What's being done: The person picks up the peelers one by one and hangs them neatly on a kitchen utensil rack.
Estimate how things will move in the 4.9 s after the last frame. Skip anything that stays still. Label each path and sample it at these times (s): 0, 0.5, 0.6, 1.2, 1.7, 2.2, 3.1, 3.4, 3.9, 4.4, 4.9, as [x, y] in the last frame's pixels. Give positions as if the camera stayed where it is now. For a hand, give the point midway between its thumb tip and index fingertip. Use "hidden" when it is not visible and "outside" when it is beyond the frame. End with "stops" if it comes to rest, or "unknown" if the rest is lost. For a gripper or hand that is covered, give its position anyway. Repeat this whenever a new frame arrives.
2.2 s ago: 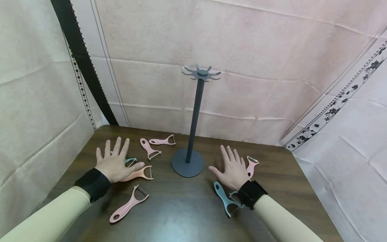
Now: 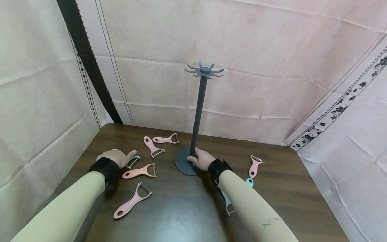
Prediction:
light blue peeler: [131, 161] [129, 161] [123, 152] [123, 148] hidden hidden [154, 104] [163, 93] [179, 80] [193, 73] [198, 72]

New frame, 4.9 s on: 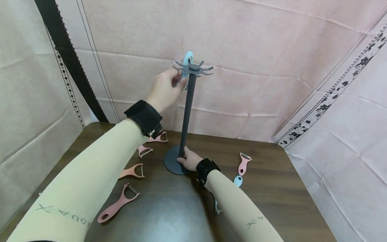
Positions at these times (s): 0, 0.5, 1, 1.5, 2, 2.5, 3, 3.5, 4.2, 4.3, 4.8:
light blue peeler: [186, 69] [186, 76] [186, 77] stops
pink peeler: [143, 149] [143, 149] [143, 149] [143, 149] [143, 149] [143, 149] [147, 151] [146, 149] [139, 138] stops
left hand: [184, 79] [184, 85] [183, 87] [176, 86] [151, 116] [141, 145] [142, 144] [143, 143] [138, 148] [136, 148] [136, 142]

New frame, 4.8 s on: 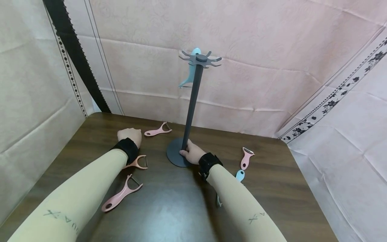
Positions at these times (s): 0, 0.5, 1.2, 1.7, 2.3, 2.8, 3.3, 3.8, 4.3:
pink peeler: [139, 131] [137, 130] [139, 106] [150, 91] [164, 71] [171, 65] [176, 64] [178, 68] [180, 69]
left hand: [138, 135] [134, 131] [134, 112] [145, 99] [159, 81] [167, 74] [171, 74] [174, 77] [177, 79]

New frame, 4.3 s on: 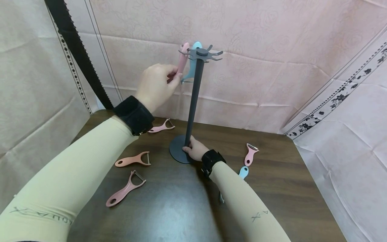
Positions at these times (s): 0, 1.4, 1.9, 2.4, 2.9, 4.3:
orange peeler: [133, 160] [133, 160] [133, 160] [134, 160] [135, 160] [134, 134]
left hand: [178, 75] [149, 128] [135, 160] [123, 164] [121, 166] [130, 131]

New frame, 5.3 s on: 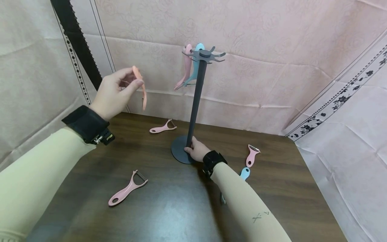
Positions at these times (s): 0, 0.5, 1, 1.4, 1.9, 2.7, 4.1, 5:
orange peeler: [143, 86] [164, 73] [179, 72] [184, 71] [186, 73] stops
left hand: [141, 79] [164, 62] [179, 59] [183, 59] [186, 64] [181, 71] [150, 129] [154, 131]

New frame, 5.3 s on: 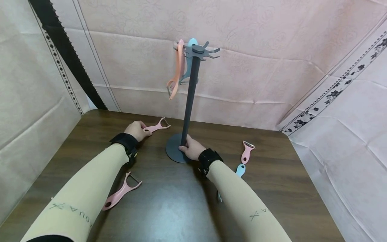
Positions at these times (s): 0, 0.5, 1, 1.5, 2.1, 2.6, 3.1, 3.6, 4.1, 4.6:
pink peeler: [157, 126] [156, 126] [151, 122] [140, 118] [137, 105] [148, 91] [159, 85] [175, 77] [183, 76] [185, 77]
left hand: [146, 131] [144, 130] [137, 120] [127, 109] [126, 89] [138, 70] [149, 61] [169, 51] [179, 50] [182, 52]

